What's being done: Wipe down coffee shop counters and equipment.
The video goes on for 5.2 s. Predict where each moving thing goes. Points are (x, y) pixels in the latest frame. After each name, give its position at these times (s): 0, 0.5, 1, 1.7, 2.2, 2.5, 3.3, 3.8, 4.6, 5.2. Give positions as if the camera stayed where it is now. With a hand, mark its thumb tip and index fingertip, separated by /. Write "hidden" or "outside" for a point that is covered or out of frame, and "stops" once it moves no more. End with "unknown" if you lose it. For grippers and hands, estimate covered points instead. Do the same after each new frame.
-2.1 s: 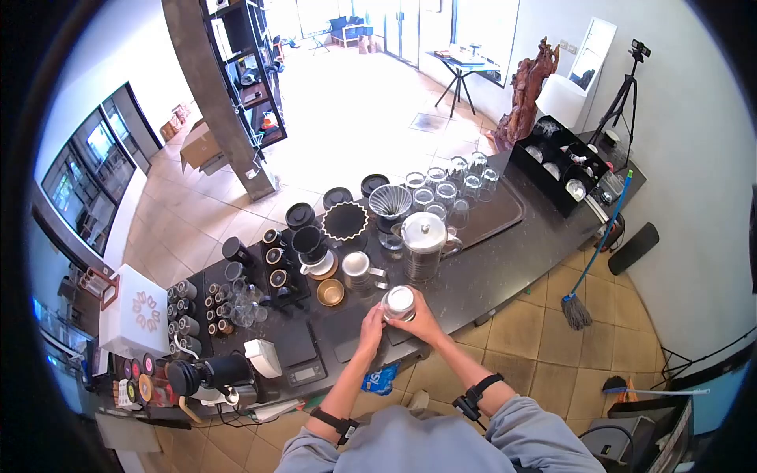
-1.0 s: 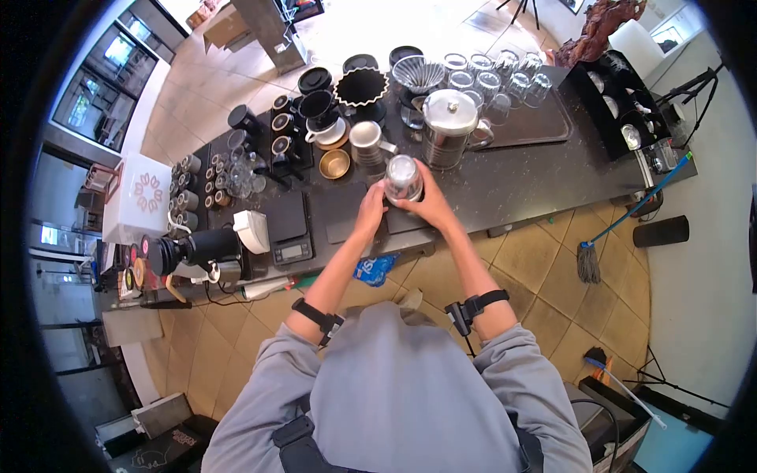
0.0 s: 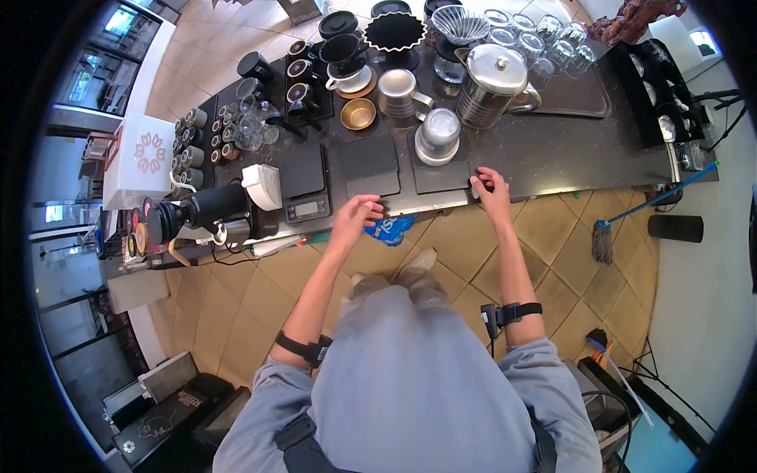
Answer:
left hand: (368, 203)/(376, 198) (322, 243)/(333, 238) (256, 318)/(266, 315) (309, 434)/(310, 431) (310, 449)/(310, 446) (319, 436)/(318, 433) outside/(254, 471) (250, 472)/(250, 471) outside outside
right hand: (472, 180)/(479, 170) (468, 180)/(479, 171) (387, 258)/(398, 267) (268, 318)/(271, 317) (222, 384)/(225, 382) (221, 420)/(223, 419) outside outside/(235, 471) outside outside

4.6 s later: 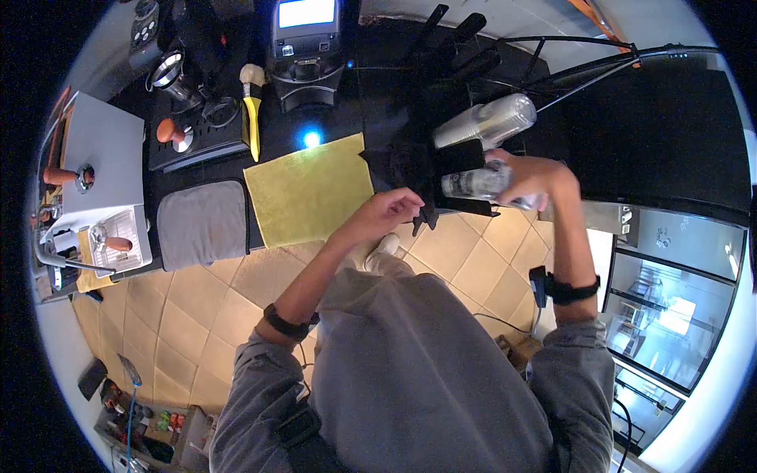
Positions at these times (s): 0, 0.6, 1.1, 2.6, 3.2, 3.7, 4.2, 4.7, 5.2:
stack of clear plastic cups: (516, 186) (413, 197) (375, 179) (401, 183) (393, 195) (383, 195) (380, 199) (394, 194) (407, 219)
clear plastic cup: hidden (484, 181) (485, 188) (515, 200) hidden hidden hidden hidden hidden
clear plastic cup: hidden hidden hidden hidden (471, 184) (474, 186) (476, 187) (527, 198) hidden
left hand: (415, 213)/(419, 206) (386, 179)/(404, 166) (332, 161)/(360, 151) (378, 170)/(384, 153) (365, 188)/(380, 168) (354, 189)/(367, 166) (355, 192)/(366, 170) (368, 182)/(378, 163) (380, 208)/(400, 186)
right hand: (506, 209)/(496, 161) (489, 185)/(487, 150) (473, 195)/(480, 184) (515, 241)/(490, 165) (479, 193)/(471, 189) (464, 193)/(467, 179) (468, 200)/(476, 183) (533, 226)/(515, 160) (449, 199)/(442, 179)

